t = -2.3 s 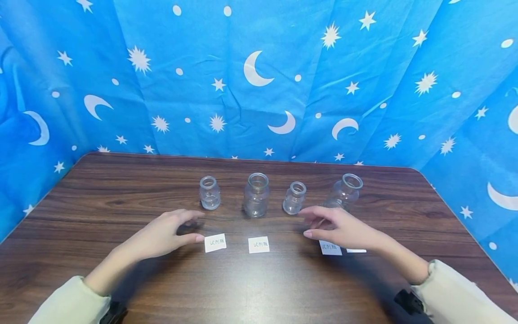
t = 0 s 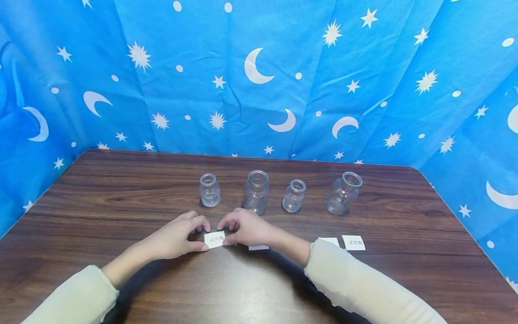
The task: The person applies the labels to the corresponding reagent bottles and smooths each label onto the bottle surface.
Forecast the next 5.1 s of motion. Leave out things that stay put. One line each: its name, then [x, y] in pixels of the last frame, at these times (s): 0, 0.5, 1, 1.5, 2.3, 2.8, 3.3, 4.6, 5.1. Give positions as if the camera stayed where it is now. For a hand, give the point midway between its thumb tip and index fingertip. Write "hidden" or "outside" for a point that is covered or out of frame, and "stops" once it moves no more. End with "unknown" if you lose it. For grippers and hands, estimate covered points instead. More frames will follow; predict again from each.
white printed label: [215, 239] [215, 239] [215, 239] [215, 238] [215, 238] [215, 240] [213, 239] [228, 235] [229, 234]
left hand: [211, 240] [212, 240] [213, 241] [212, 240] [213, 239] [213, 240] [212, 236] [221, 232] [219, 231]
right hand: [225, 236] [224, 238] [224, 238] [225, 239] [226, 238] [227, 239] [226, 239] [241, 232] [242, 232]

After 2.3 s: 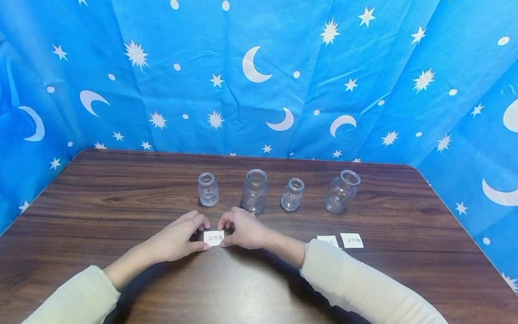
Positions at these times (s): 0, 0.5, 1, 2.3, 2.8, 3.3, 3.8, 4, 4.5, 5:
white printed label: [214, 238] [214, 239] [212, 238] [226, 234] [228, 233] [227, 232] [226, 233] [226, 234] [218, 222] [221, 226]
left hand: [212, 239] [212, 239] [211, 235] [220, 231] [218, 231] [217, 229] [218, 230] [218, 231] [209, 222] [221, 227]
right hand: [225, 238] [225, 238] [225, 238] [239, 232] [240, 231] [239, 231] [239, 231] [240, 231] [242, 222] [232, 227]

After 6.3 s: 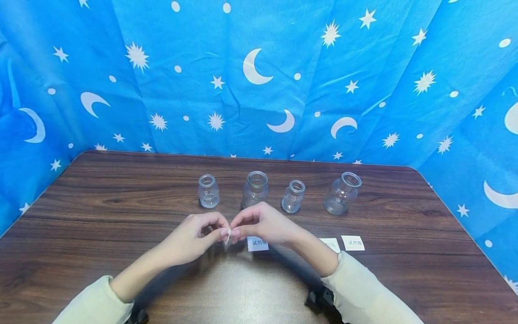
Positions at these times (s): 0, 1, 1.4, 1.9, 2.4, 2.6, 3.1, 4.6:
white printed label: [228, 237] [238, 229] [248, 226] [249, 225] [237, 223] [235, 221] [234, 224] [229, 216]
white label backing paper: hidden [224, 231] [213, 240] [213, 245] stops
left hand: [232, 233] [219, 229] [205, 237] [202, 234] [226, 225] [229, 224] [233, 224] [224, 218]
right hand: [234, 232] [250, 228] [263, 225] [264, 225] [253, 223] [249, 222] [241, 222] [243, 219]

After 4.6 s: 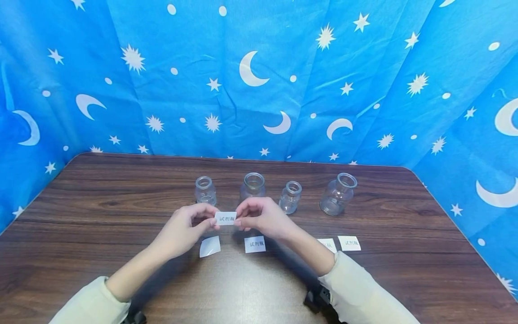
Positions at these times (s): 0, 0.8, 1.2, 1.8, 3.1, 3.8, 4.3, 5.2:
white printed label: [226, 218] [215, 214] [208, 211] [204, 209] stops
left hand: [221, 219] [210, 213] [204, 211] [199, 208] [199, 204] [197, 205] [196, 204] [197, 196]
right hand: [240, 221] [228, 217] [222, 211] [217, 210] [216, 205] [215, 204] [214, 201] [212, 200]

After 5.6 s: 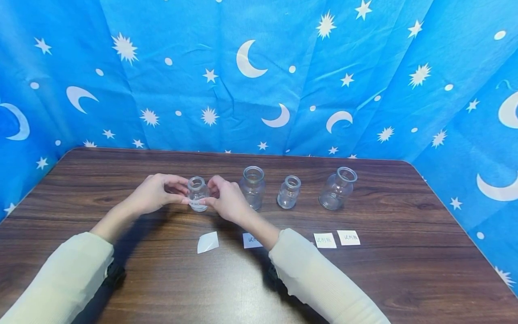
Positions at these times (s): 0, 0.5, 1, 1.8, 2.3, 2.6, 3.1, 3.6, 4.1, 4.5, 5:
left hand: [194, 192] [194, 192] [196, 194] [197, 198] [195, 198] [194, 197] [191, 194] [181, 200] [213, 224] [246, 235] [251, 240]
right hand: [208, 195] [208, 196] [208, 196] [209, 198] [207, 197] [206, 194] [210, 194] [230, 213] [265, 228] [266, 235] [263, 238]

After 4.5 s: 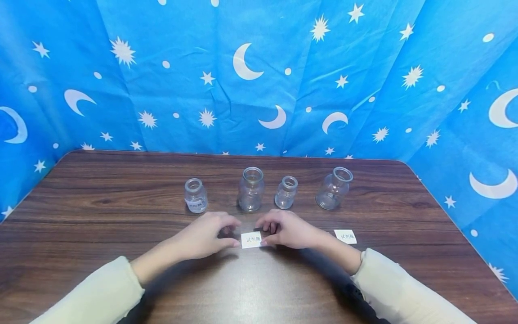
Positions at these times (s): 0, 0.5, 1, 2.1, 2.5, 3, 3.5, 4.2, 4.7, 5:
white printed label: [252, 240] [251, 239] [252, 240] [252, 240] [252, 240] [255, 236] [254, 232] [255, 234] [250, 227] [252, 227]

